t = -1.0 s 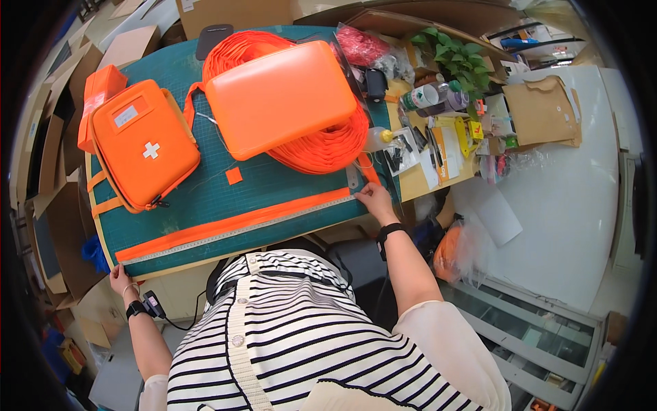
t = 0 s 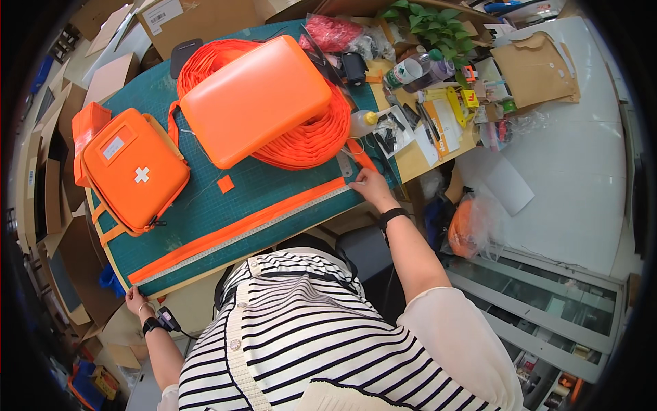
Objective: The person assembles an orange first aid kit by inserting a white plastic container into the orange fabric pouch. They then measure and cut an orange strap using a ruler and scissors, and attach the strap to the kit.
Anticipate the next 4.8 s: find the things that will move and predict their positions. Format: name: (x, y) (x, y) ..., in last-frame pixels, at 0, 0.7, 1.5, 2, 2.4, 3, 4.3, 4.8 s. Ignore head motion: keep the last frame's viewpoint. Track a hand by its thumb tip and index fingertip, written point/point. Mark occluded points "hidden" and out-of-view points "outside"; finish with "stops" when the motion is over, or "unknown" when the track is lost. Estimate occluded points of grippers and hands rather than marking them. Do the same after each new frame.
white measuring tape: (238, 236) (238, 238) (237, 239) (238, 239) (238, 239) (242, 251) (235, 238) (232, 239)
left hand: (133, 283)/(132, 285) (132, 283)/(133, 286) (134, 284)/(134, 286) (136, 283)/(137, 285) (141, 284)/(141, 287) (146, 294)/(142, 285) (142, 280)/(137, 281) (140, 281)/(138, 285)
right hand: (351, 186)/(361, 182) (350, 185)/(361, 183) (350, 184)/(362, 182) (353, 184)/(365, 182) (362, 180)/(371, 178) (382, 198)/(378, 189) (370, 181)/(373, 182) (370, 181)/(373, 182)

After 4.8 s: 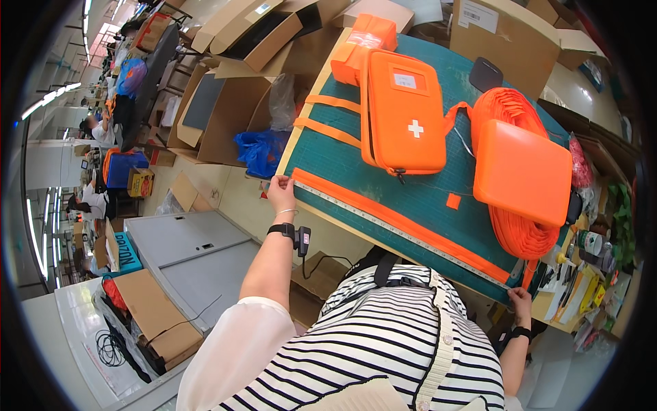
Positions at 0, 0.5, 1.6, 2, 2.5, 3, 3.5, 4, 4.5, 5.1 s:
white measuring tape: (404, 234) (406, 236) (419, 243) (420, 243) (418, 243) (410, 238) (406, 297) (508, 330) (488, 242) (482, 240)
left hand: (292, 179)/(287, 179) (294, 181)/(289, 181) (303, 185)/(287, 176) (304, 186)/(292, 173) (305, 187)/(294, 175) (299, 181)/(290, 176) (205, 183)/(206, 184) (202, 143)/(205, 132) (364, 184)/(357, 173) (368, 146)/(367, 142)
right hand: (510, 291)/(511, 294) (510, 291)/(511, 293) (502, 287)/(504, 293) (501, 286)/(505, 293) (504, 287)/(506, 293) (504, 290)/(507, 296) (552, 351)/(547, 355) unknown

